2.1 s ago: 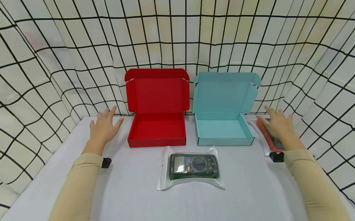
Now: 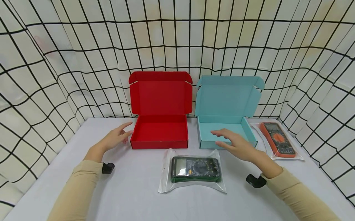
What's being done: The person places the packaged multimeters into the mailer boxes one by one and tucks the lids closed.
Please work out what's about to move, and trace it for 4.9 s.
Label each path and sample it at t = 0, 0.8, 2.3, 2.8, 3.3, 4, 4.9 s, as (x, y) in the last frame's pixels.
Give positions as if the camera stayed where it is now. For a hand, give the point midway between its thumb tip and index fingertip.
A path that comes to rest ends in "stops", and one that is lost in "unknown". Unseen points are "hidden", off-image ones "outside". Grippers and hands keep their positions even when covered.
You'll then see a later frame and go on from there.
green multimeter in plastic bag: (195, 170) (195, 170) (193, 170) (193, 170) (191, 166) (189, 156) (181, 146)
right hand: (206, 138) (186, 164) (183, 173) (182, 172) (182, 168) (180, 158) (173, 148)

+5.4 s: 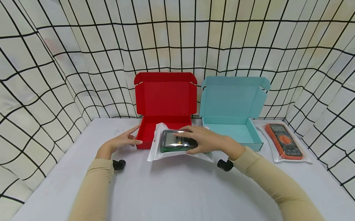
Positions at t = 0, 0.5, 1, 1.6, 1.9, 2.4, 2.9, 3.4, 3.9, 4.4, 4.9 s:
green multimeter in plastic bag: (181, 142) (176, 137) (170, 131) (167, 128) (167, 127) (165, 122) (166, 127) (166, 131) (167, 134) stops
right hand: (173, 143) (168, 138) (163, 133) (160, 130) (160, 129) (159, 124) unknown

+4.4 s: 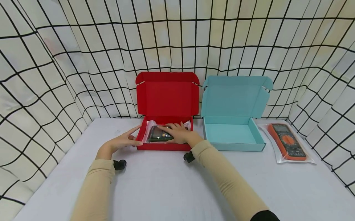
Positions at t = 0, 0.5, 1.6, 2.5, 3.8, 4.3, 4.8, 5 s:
left hand: (135, 134) (135, 135) (133, 135) (126, 113) (130, 111) stops
right hand: (156, 135) (156, 136) (156, 136) (181, 112) (183, 113) stops

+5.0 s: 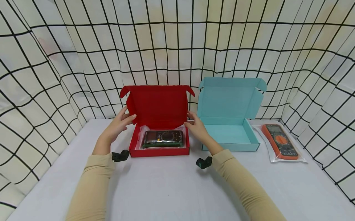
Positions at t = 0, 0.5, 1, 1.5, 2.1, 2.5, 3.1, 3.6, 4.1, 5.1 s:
red mailer box: (159, 123) (160, 123) (159, 123) (159, 124) (159, 125) (159, 125) (159, 125) (159, 124) (159, 126) (159, 132)
left hand: (127, 109) (123, 104) (121, 102) (116, 100) (119, 104) (120, 102) (124, 108) (123, 112) (125, 117) (126, 124)
right hand: (179, 116) (179, 111) (183, 100) (187, 100) (184, 101) (181, 101) (180, 107) (180, 112) (178, 116) (176, 126)

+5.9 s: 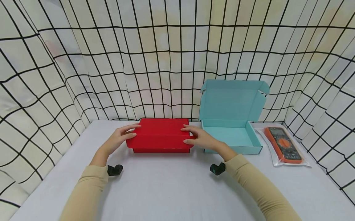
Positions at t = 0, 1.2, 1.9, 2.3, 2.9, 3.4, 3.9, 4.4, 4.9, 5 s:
left hand: (132, 129) (147, 132) unknown
right hand: (176, 135) (169, 141) (171, 143) (178, 143) (189, 150) (187, 152) (184, 154) stops

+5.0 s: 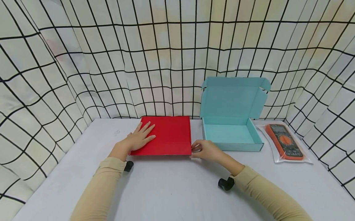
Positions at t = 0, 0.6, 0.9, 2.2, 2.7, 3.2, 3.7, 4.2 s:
left hand: (148, 131) (148, 130) (148, 130) (127, 145) (128, 150) (128, 149) (130, 146) (130, 146)
right hand: (184, 153) (185, 152) (183, 151) (178, 145) stops

